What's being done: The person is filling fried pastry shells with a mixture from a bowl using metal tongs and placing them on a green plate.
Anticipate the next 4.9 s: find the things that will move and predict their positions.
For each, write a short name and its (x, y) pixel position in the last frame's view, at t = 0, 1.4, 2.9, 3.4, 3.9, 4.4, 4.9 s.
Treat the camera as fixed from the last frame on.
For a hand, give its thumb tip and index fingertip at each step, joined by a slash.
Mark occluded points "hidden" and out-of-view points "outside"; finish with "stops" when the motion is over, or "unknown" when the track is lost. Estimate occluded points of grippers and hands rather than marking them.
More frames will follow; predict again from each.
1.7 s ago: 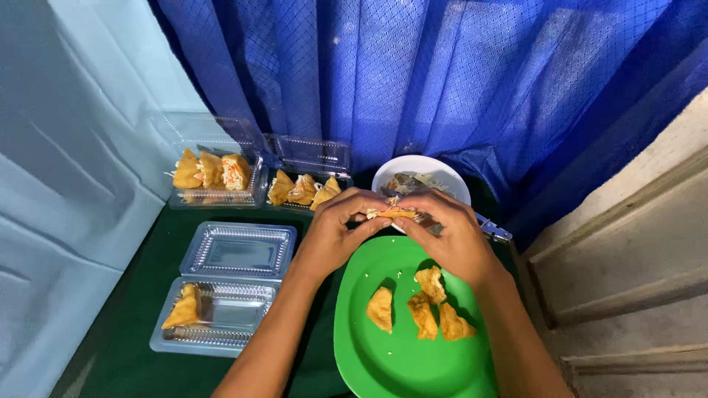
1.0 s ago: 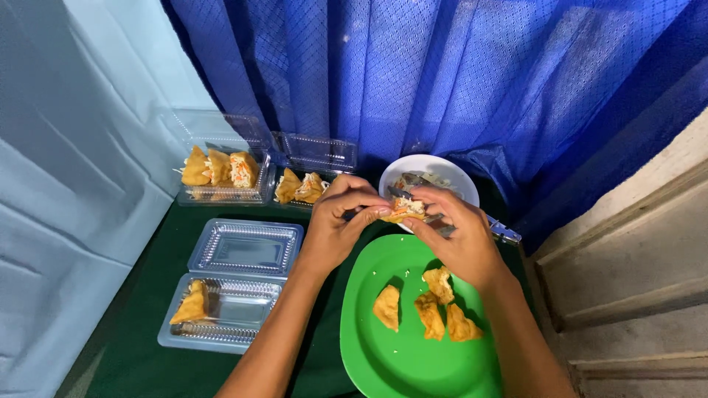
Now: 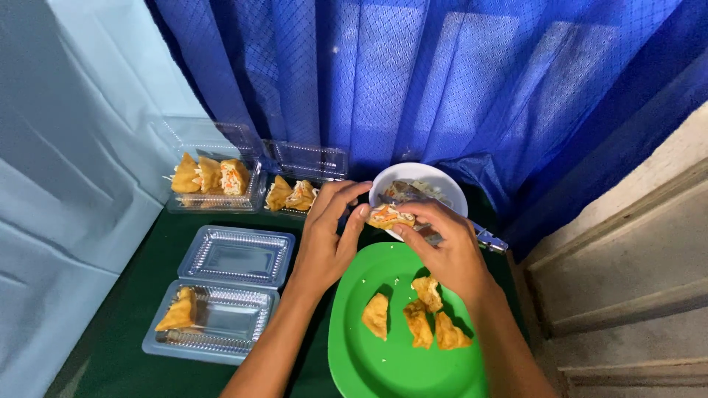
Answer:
stuffed fried pastry: (391, 218) (381, 209) (381, 199) (384, 202) (387, 203) (386, 207) (390, 209)
left hand: (362, 205)/(372, 183) (373, 217)/(378, 205) (376, 214)/(380, 187) (379, 216)/(377, 183) (314, 214)/(320, 209) (326, 239)/(322, 242) (374, 207)/(382, 203)
right hand: (399, 231)/(397, 212) (383, 219)/(381, 197) (390, 214)/(393, 187) (392, 213)/(397, 186) (400, 212)/(408, 182) stops

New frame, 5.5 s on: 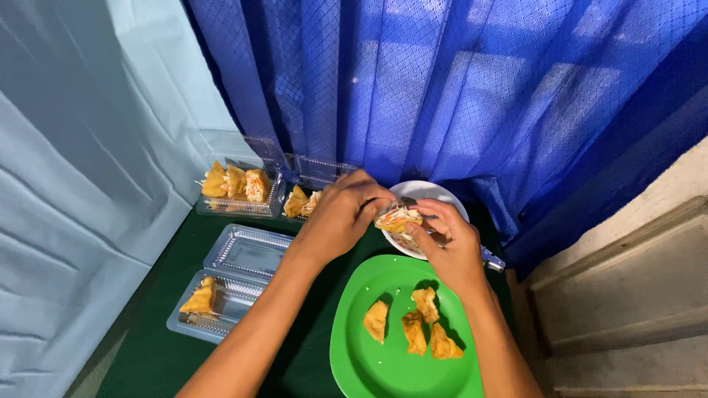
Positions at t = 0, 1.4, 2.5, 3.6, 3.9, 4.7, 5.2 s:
stuffed fried pastry: (398, 220) (407, 227) (260, 285) (226, 300) stops
left hand: (386, 204)/(393, 204) (397, 235)/(402, 227) (207, 300)/(215, 287) (204, 323)/(212, 310) (205, 317)/(208, 307) (201, 309)/(208, 304) (340, 296)/(346, 296)
right hand: (407, 229)/(419, 200) (407, 233)/(410, 220) (266, 291)/(257, 267) (224, 296)/(201, 279) (221, 293)/(194, 275) (233, 283)/(215, 264) (388, 253)/(391, 270)

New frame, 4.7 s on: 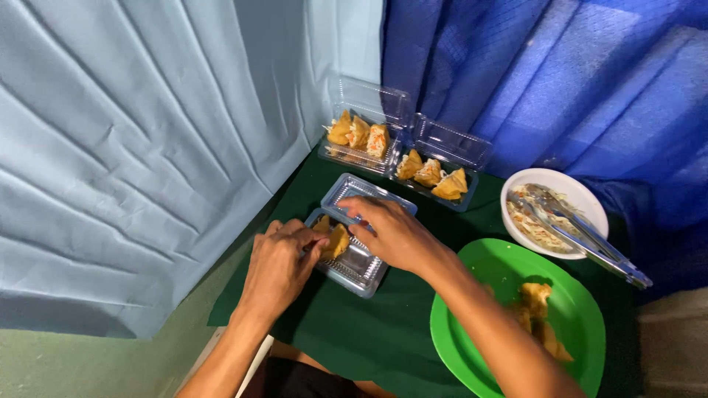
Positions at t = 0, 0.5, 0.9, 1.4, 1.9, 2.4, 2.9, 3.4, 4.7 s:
triangular fried pastry shell: (481, 297) (481, 297) (481, 297) (497, 300) (493, 298) (519, 279) (547, 224) (550, 214) (547, 222)
split fried pastry shell: (535, 297) (535, 297) (535, 297) (543, 296) (548, 286) (544, 288) stops
left hand: (323, 244)/(326, 242) (460, 269)/(463, 270) (493, 288)/(502, 281) (494, 306)/(502, 276) (500, 317)/(498, 278) (515, 295)/(515, 276) (539, 238)/(537, 233) (542, 222)/(546, 204) (537, 223)/(552, 210)
right hand: (354, 229)/(341, 206) (519, 239)/(515, 257) (560, 301)/(551, 275) (558, 301)/(555, 289) (562, 283)/(558, 275) (527, 291)/(525, 269) (543, 234)/(545, 216) (546, 224)/(555, 200) (554, 227)/(563, 213)

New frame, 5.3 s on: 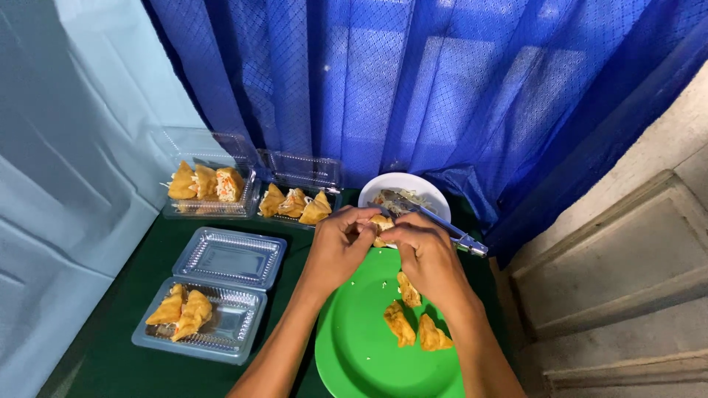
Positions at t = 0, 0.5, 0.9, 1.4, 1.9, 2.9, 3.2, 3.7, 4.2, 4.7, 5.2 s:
triangular fried pastry shell: (381, 228) (382, 227) (375, 220) (370, 219) (361, 218) stops
metal tongs: (437, 221) (437, 221) (419, 219) (426, 209) (446, 207) (424, 221) (414, 226) (421, 227) (425, 228) (413, 232) (419, 233)
left hand: (372, 233)/(381, 217) (389, 254)/(385, 207) (387, 246)/(375, 199) (380, 245)/(367, 199) (371, 241)/(357, 198) (364, 242)/(352, 195) (362, 242)/(352, 197) (358, 243)/(353, 199) stops
right hand: (400, 238)/(381, 241) (396, 231)/(382, 227) (430, 229)/(429, 223) (429, 219)/(473, 179) (463, 211)/(477, 200) (440, 223)/(455, 212) (421, 234)/(436, 218) (440, 229)/(451, 218) (436, 233)/(452, 221) (421, 239)/(435, 225) (433, 238)/(444, 224)

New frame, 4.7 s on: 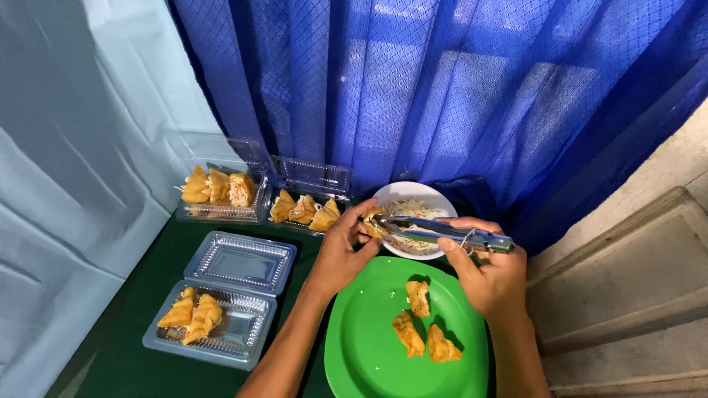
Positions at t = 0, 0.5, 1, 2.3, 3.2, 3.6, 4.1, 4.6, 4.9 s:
metal tongs: (444, 231) (448, 233) (451, 233) (467, 225) (448, 233) stops
left hand: (379, 245)/(375, 205) (374, 244)/(374, 201) (375, 243)/(383, 200) (383, 246)/(379, 205) (364, 229)/(374, 206) (365, 231)/(377, 205) (360, 234)/(374, 206) stops
right hand: (440, 242)/(455, 228) (451, 241)/(463, 228) (458, 239)/(464, 226) (466, 231)/(481, 220) (451, 242)/(463, 229) (443, 244)/(455, 230) (442, 245)/(455, 232) (449, 242)/(463, 230) (452, 241)/(466, 230)

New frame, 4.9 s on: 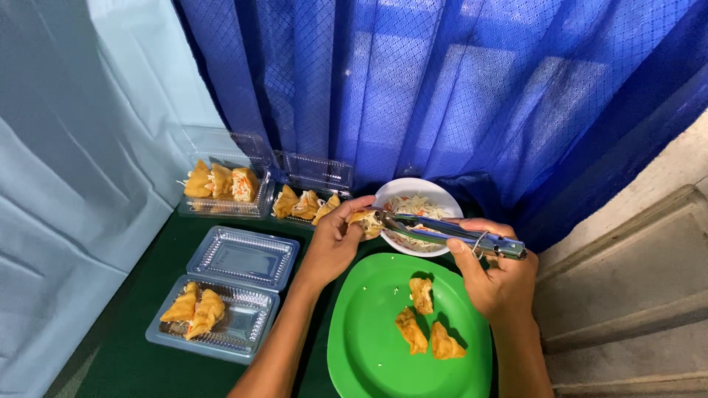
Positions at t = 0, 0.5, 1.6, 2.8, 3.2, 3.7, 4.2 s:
triangular fried pastry shell: (364, 223) (366, 222) (371, 217) stops
metal tongs: (448, 233) (451, 233) (491, 212) (464, 209) (470, 209) (482, 207) (477, 207)
left hand: (356, 231)/(374, 200) (359, 230)/(374, 199) (384, 240)/(372, 206) stops
right hand: (454, 241)/(468, 229) (456, 241)/(469, 228) (493, 213)/(509, 212) (461, 212)/(475, 206) (469, 212)/(488, 205) (492, 207)/(504, 204) (492, 205)/(501, 203)

